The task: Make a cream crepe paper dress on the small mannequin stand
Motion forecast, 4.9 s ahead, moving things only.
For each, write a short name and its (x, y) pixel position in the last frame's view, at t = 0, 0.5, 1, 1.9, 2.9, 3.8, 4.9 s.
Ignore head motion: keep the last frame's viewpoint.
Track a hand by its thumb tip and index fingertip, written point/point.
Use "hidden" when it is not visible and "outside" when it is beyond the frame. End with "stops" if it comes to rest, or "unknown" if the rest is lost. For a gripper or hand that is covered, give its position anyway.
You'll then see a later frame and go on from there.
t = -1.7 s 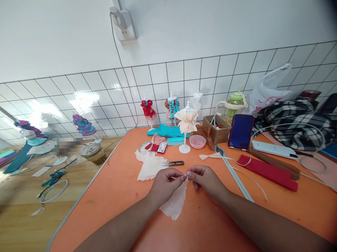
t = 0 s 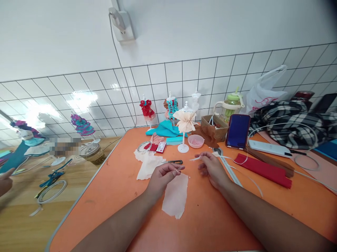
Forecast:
thin white tape backing strip: (196, 159) (212, 118) (210, 121) stops
left hand: (178, 171)/(178, 176) (178, 173)/(179, 176) (176, 177)/(176, 180) (179, 177)/(183, 178) (183, 173)/(186, 183) (182, 176)/(179, 179) (182, 172)/(184, 163)
right hand: (200, 157)/(202, 158) (219, 118)/(217, 117) (192, 157)/(186, 149) (193, 174)/(196, 178) (187, 176)/(184, 170) (185, 165)/(183, 164) (188, 166)/(185, 165)

